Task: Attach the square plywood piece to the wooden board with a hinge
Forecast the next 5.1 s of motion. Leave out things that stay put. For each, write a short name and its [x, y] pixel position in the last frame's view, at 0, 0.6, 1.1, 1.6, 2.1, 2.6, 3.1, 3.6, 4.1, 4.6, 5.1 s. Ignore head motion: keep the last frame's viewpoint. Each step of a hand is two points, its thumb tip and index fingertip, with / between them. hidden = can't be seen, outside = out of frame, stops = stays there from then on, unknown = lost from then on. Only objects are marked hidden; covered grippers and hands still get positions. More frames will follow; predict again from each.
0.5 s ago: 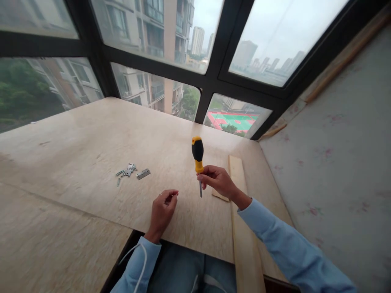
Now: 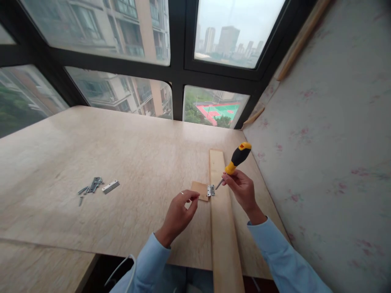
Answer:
yellow and black screwdriver: [232, 166] [227, 168] [225, 170] [224, 171] [225, 171] [226, 170] stops
left hand: [196, 198]/[199, 197] [206, 181]/[209, 180] [209, 183]/[212, 180] [218, 181]/[218, 180] [217, 180]/[221, 180] [218, 180]/[221, 181] [209, 192]/[205, 180] [206, 198]/[204, 183] stops
right hand: [224, 176]/[224, 174] [220, 176]/[220, 176] [219, 177]/[220, 178] [219, 178]/[220, 178] [220, 178]/[222, 179] [230, 171]/[230, 152] [233, 166]/[234, 153] [231, 166]/[230, 155] stops

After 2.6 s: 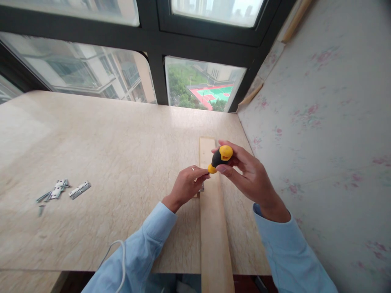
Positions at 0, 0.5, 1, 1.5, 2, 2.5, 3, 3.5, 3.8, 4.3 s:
left hand: [207, 175]/[210, 176] [197, 188]/[193, 175] [195, 194]/[193, 178] [196, 194]/[192, 178] [196, 194]/[192, 178] [195, 194]/[193, 179] [202, 183]/[205, 180] stops
right hand: [218, 168]/[218, 143] [222, 161]/[223, 144] [220, 161]/[219, 147] [221, 161]/[220, 146] [223, 160]/[222, 145] [222, 161]/[221, 146] [220, 163]/[219, 147] [220, 163]/[219, 146] [220, 162]/[219, 147] [210, 167]/[218, 142]

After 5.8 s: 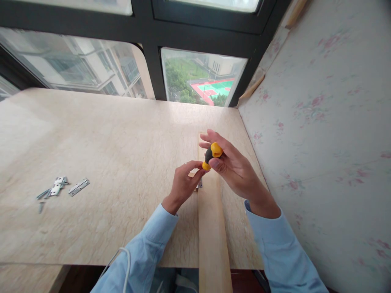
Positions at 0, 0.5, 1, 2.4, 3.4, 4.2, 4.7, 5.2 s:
left hand: [206, 168]/[206, 168] [207, 172]/[209, 162] [210, 167]/[213, 163] [213, 170]/[219, 157] [222, 166]/[216, 157] [212, 156]/[223, 154] [180, 167]/[184, 159] [224, 176]/[205, 155]
right hand: [211, 163]/[208, 131] [199, 162]/[214, 152] [217, 167]/[212, 135] [222, 159]/[203, 162] [208, 138]/[231, 147] [228, 174]/[211, 156] [212, 156]/[220, 152] [199, 140]/[224, 144]

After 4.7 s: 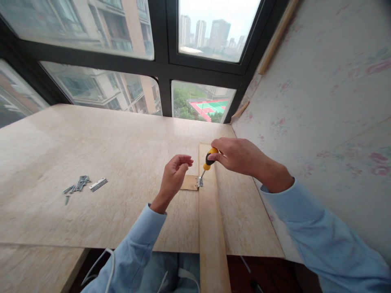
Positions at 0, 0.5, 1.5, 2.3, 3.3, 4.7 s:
left hand: [187, 164]/[190, 159] [218, 168]/[205, 154] [210, 155]/[223, 156] [193, 157]/[194, 151] [205, 153]/[215, 145] [219, 152]/[220, 149]
right hand: [210, 155]/[215, 153] [201, 144]/[218, 148] [226, 161]/[226, 154] [199, 153]/[217, 150] [222, 138]/[235, 163] [205, 208]/[203, 199]

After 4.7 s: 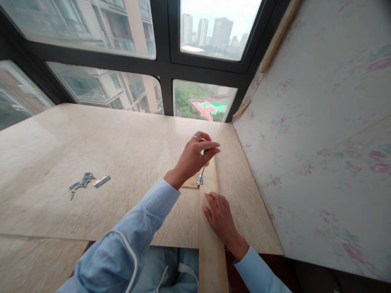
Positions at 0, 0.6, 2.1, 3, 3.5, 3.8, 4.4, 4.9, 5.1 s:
yellow and black screwdriver: [207, 162] [207, 158] [209, 159] [210, 156] [207, 155] [210, 154] [207, 157] [209, 158] [210, 158]
left hand: [219, 150]/[220, 146] [221, 150]/[221, 147] [224, 160]/[215, 153] [216, 153]/[219, 146] [219, 155]/[209, 154] [218, 157]/[212, 152] [217, 162]/[212, 154] [214, 164]/[213, 153] [217, 165]/[213, 156]
right hand: [206, 205]/[204, 196] [197, 213]/[203, 193] [198, 211]/[204, 193] [204, 205]/[203, 194] [220, 167]/[218, 159] [205, 152]/[207, 146] [207, 145]/[215, 148] [211, 149]/[221, 151] [204, 146]/[225, 149]

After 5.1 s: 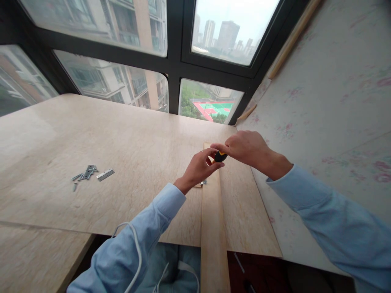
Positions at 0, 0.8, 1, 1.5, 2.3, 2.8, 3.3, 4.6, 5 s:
left hand: [224, 166]/[220, 157] [224, 168]/[219, 160] [221, 164]/[218, 157] [222, 168]/[219, 158] [222, 166]/[219, 159] [223, 168]/[220, 157] [216, 165]/[221, 151] [221, 165]/[218, 156] [214, 162]/[217, 155]
right hand: [213, 146]/[232, 150] [214, 148]/[229, 150] [214, 147]/[226, 150] [213, 150]/[233, 155] [223, 153]/[225, 157] [214, 146]/[233, 153] [224, 156]/[222, 155] [211, 147]/[229, 152] [220, 154]/[218, 152]

